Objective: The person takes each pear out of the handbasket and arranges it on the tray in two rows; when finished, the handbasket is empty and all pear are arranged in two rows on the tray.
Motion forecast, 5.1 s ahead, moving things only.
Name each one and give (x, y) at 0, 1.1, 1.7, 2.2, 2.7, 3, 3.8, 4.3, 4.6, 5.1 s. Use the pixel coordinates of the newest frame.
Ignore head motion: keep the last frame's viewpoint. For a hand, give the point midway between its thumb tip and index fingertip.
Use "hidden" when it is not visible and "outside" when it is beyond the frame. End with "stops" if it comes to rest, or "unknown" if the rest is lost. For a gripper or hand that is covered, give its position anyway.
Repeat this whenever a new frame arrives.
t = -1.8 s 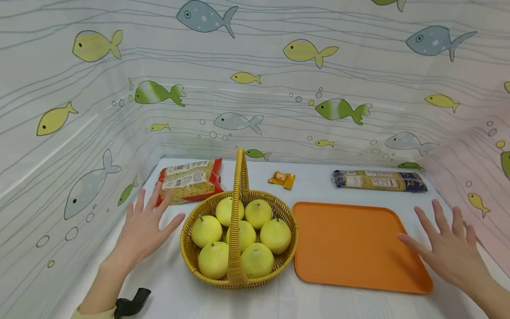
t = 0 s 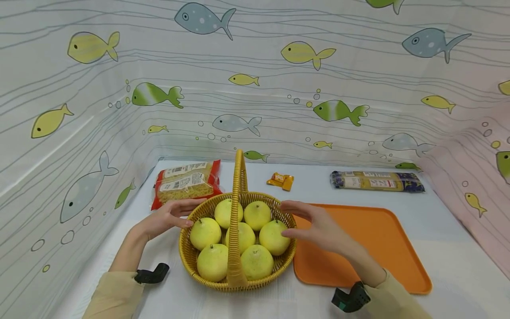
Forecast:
yellow pear: (274, 237) (274, 237) (274, 237) (274, 237) (275, 236) (276, 233) (280, 225) (289, 217) (295, 211) (302, 204)
right hand: (278, 219) (267, 236) (267, 237) (267, 236) (267, 236) (268, 234) (274, 224) (283, 217) (290, 211) (298, 203)

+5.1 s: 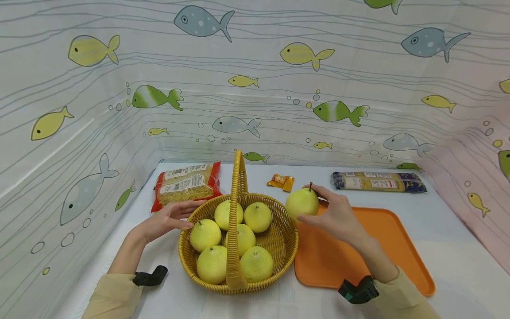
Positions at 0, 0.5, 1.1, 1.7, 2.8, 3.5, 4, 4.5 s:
right hand: (298, 203) (303, 201) (305, 205) (303, 207) (302, 206) (303, 205) (303, 207) (308, 196)

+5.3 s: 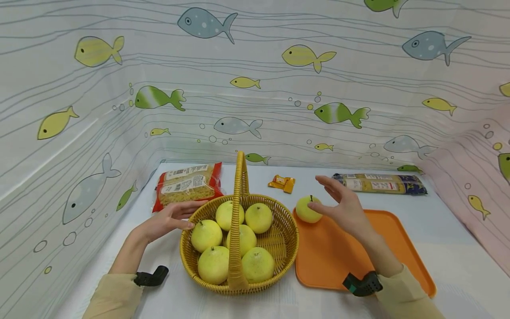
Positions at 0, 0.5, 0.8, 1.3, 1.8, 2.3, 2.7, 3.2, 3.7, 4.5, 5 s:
right hand: (309, 191) (289, 199) (268, 201) (254, 206) (251, 213) (252, 215) (253, 217) (254, 219) stops

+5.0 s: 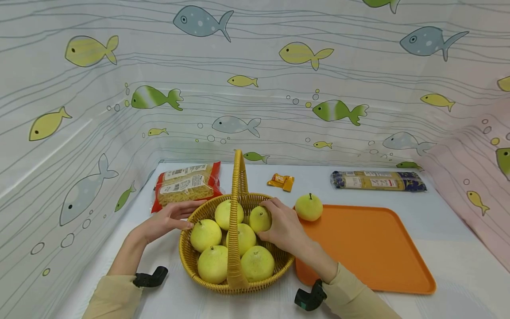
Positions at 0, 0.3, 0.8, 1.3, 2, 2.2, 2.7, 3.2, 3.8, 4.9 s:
yellow pear: (261, 219) (261, 219) (264, 219) (266, 219) (280, 207) (286, 204) (304, 198) (327, 189) (337, 192) (337, 207)
right hand: (254, 221) (255, 219) (257, 219) (258, 219) (274, 206) (280, 203) (298, 196) (321, 187) (331, 189) (331, 206)

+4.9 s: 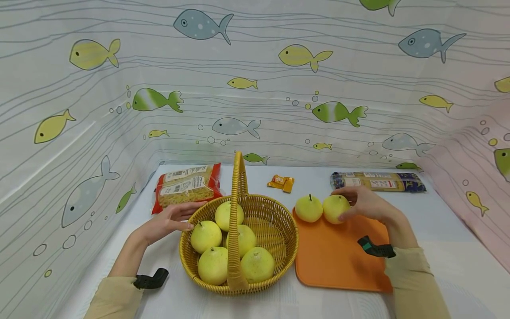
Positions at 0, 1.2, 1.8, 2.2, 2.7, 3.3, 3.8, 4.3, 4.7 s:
right hand: (331, 207) (331, 209) (331, 208) (332, 198) (333, 190) (317, 195) (298, 207) (281, 219) (271, 229)

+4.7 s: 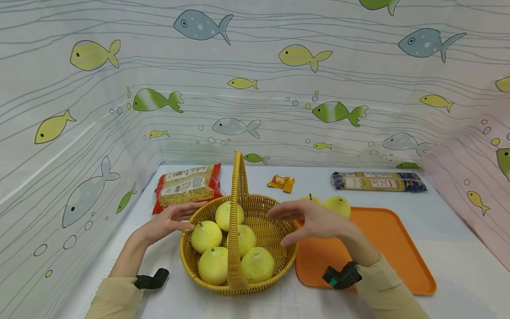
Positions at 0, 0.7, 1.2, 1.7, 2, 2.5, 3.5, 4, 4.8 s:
right hand: (271, 229) (256, 249) (253, 258) (252, 265) (251, 263) (251, 264) (254, 261) (255, 261) (256, 256)

